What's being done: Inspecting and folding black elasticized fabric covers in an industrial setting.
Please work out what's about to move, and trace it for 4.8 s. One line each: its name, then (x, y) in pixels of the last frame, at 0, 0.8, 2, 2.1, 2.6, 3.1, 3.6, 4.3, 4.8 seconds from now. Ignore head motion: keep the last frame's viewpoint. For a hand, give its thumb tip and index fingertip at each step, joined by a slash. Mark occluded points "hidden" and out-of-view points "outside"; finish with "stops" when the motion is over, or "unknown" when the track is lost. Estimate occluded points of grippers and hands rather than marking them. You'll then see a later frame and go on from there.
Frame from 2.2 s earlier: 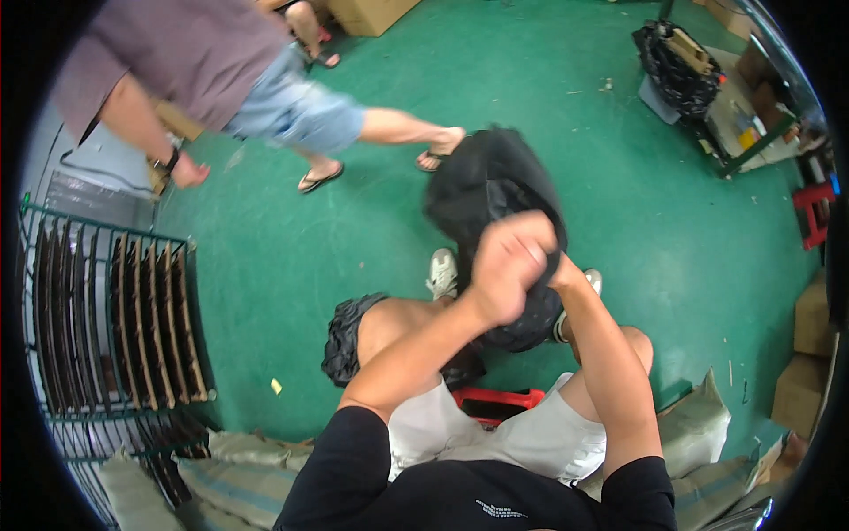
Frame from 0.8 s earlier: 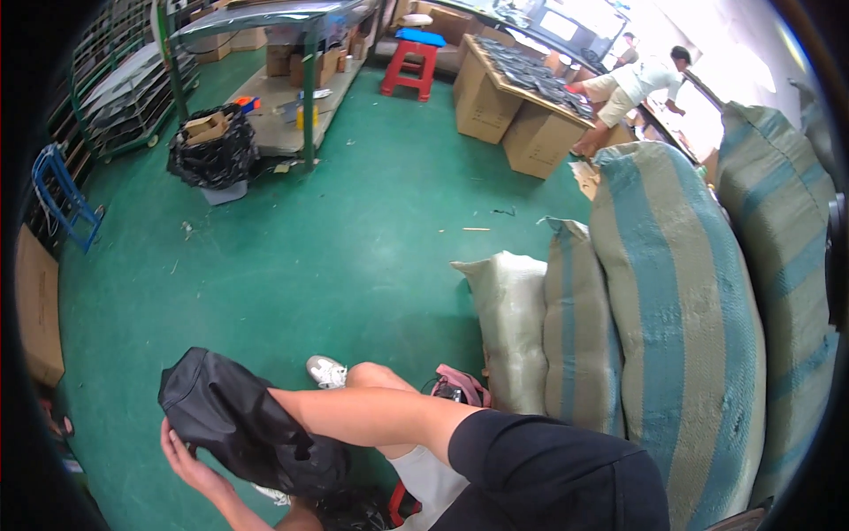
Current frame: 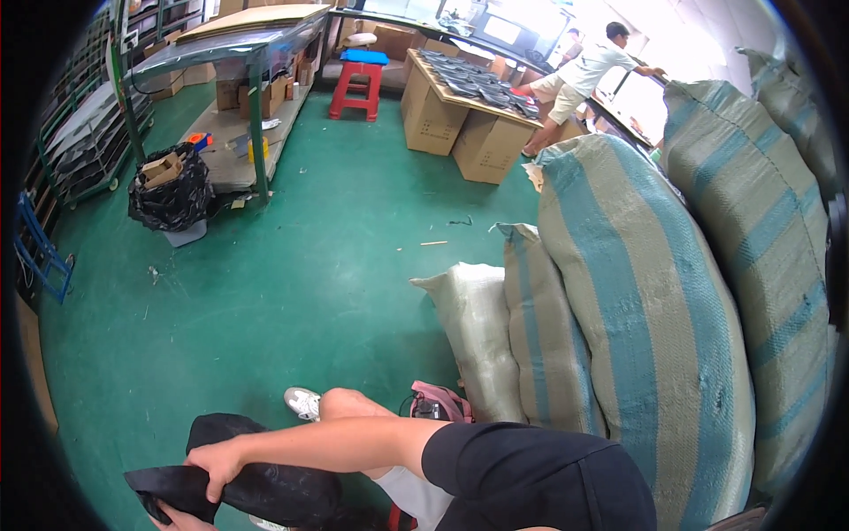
black fabric cover: (175, 491) (173, 472) (171, 485) (168, 476) (165, 485) (161, 491) (169, 501) (233, 503) (211, 464)
left hand: (154, 493)/(144, 491) (169, 502)/(147, 497) (154, 518)/(159, 528) (159, 515)/(163, 526) (156, 527)/outside (146, 512)/(151, 503) (160, 512)/(150, 494) (181, 519)/(184, 492) (183, 482)/(185, 477)
right hand: (218, 502)/(193, 484) (176, 435)/(176, 439) (188, 438)/(189, 430) (188, 431)/(190, 422) (186, 446)/(163, 429) (211, 486)/(163, 463) outside/(197, 523) (172, 450)/(191, 478) (187, 415)/(178, 410)

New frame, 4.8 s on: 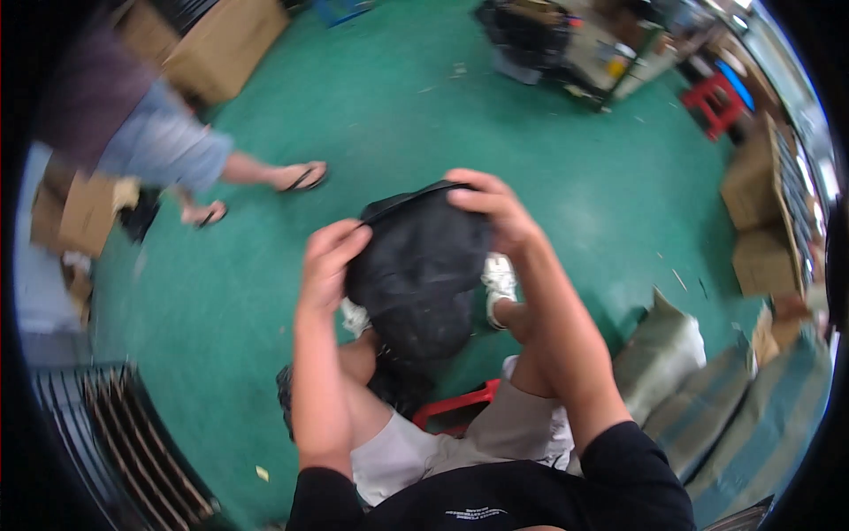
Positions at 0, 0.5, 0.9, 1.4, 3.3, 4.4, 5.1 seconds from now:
black fabric cover: (418, 250) (358, 293) (358, 253) (359, 240) (428, 261) (374, 218) (417, 241)
left hand: (363, 234)/(367, 232) (276, 230)/(302, 235) (242, 236)/(272, 196) (253, 247)/(289, 213) (382, 260)/(414, 256) (324, 232)/(326, 215) (389, 248)/(399, 240)
right hand: (454, 197)/(441, 184) (454, 290)/(399, 272) (440, 233)/(402, 208) (482, 190)/(428, 164) (493, 181)/(466, 180) (432, 220)/(416, 187) (435, 190)/(412, 192)

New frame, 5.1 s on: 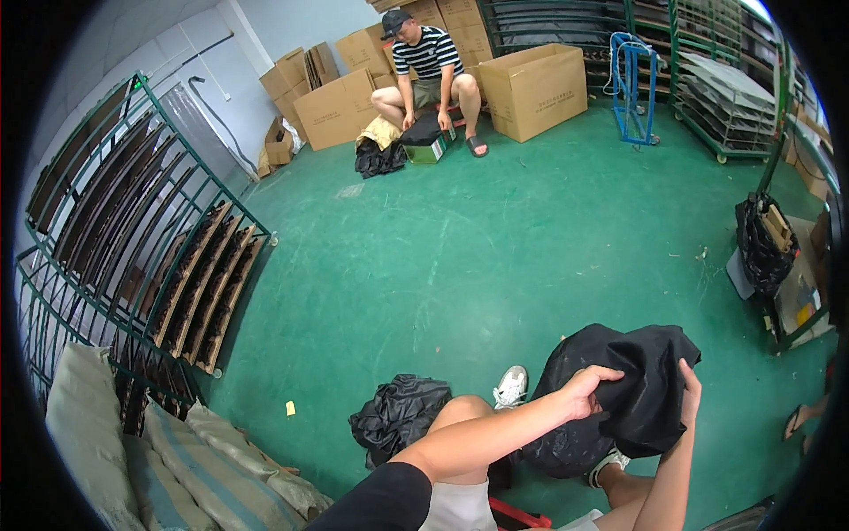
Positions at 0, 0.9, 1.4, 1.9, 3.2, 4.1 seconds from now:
black fabric cover: (646, 385) (649, 322) (608, 382) (600, 384) (622, 417) (622, 417)
left hand: (621, 374)/(627, 374) (591, 324)/(589, 305) (535, 386)/(526, 376) (529, 395)/(524, 400) (571, 457)/(570, 446) (432, 417)/(419, 412)
right hand: (683, 360)/(666, 349) (658, 347)/(657, 344) (608, 419)/(613, 429) (596, 431)/(601, 437) (598, 408)/(604, 396) (602, 429)/(607, 407)

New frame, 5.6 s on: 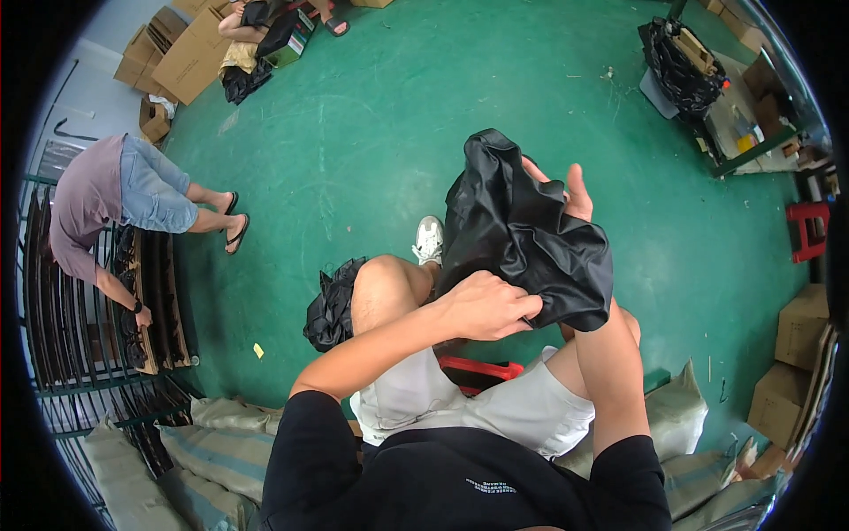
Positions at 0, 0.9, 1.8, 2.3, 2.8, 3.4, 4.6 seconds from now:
black fabric cover: (524, 236) (546, 192) (518, 178) (506, 189) (566, 190) (498, 181) (482, 267)
left hand: (527, 329)/(524, 311) (483, 158)/(482, 145) (464, 160)/(449, 141) (447, 147)/(435, 158) (488, 221)/(489, 224) (413, 169)/(411, 186) (468, 198)/(486, 200)
right hand: (564, 171)/(512, 160) (620, 169)/(593, 156) (595, 181)/(597, 159) (551, 179)/(561, 163) (620, 184)/(631, 192) (573, 195)/(574, 192) (522, 238)/(508, 232)

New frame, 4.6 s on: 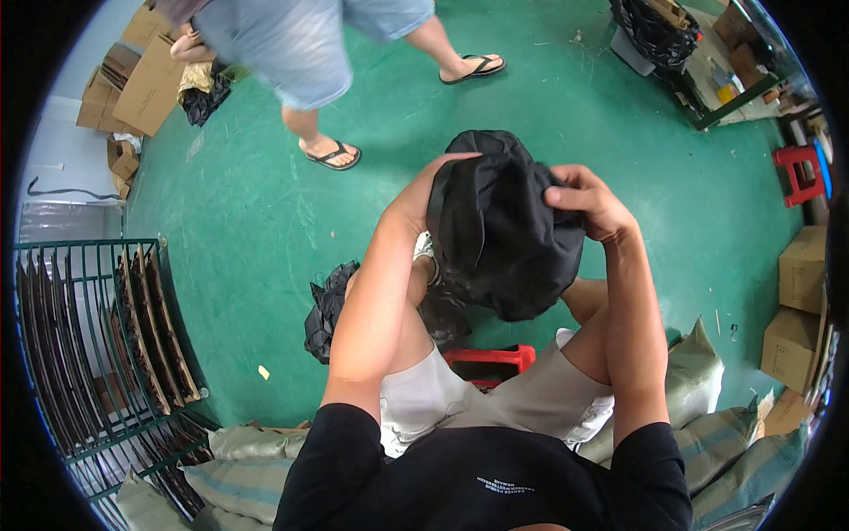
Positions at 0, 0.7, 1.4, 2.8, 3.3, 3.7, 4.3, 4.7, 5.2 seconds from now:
black fabric cover: (507, 232) (549, 166) (505, 173) (504, 165) (495, 183) (504, 171) (501, 221) (511, 138) (504, 132)
left hand: (481, 161)/(499, 161) (460, 121)/(483, 133) (407, 166)/(448, 127) (397, 155)/(430, 121) (405, 167)/(438, 128) (403, 142)/(431, 115) (426, 161)/(457, 184) (456, 160)/(454, 134) (461, 128)/(441, 92)
right hand: (548, 194)/(528, 191) (639, 154)/(613, 125) (619, 165)/(579, 133) (623, 159)/(604, 121) (582, 192)/(536, 177) (639, 176)/(563, 139) (548, 178)/(539, 174) (571, 152)/(546, 157) (563, 137)/(551, 121)

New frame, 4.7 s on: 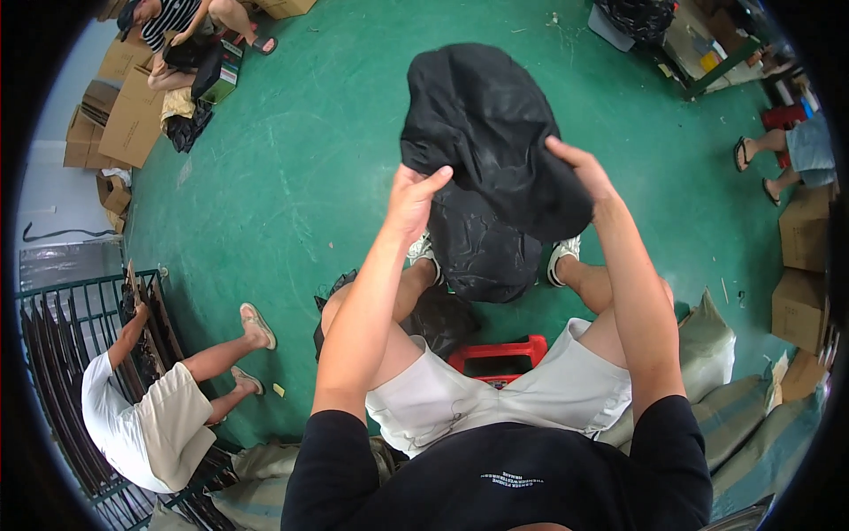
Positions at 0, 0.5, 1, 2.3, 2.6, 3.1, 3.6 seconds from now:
black fabric cover: (491, 137) (483, 132) (472, 201) (493, 206) (486, 210) stops
left hand: (437, 166)/(433, 139) (438, 134)/(413, 99) (426, 189)/(415, 191) (438, 238)/(421, 233) (464, 167)/(438, 146) (464, 179)/(434, 157) (472, 266)/(437, 258)
right hand: (554, 143)/(529, 150) (543, 129)/(529, 114) (505, 188)/(516, 186) (546, 219)/(563, 216) (488, 153)/(494, 127) (513, 170)/(534, 158) (506, 256)/(533, 232)

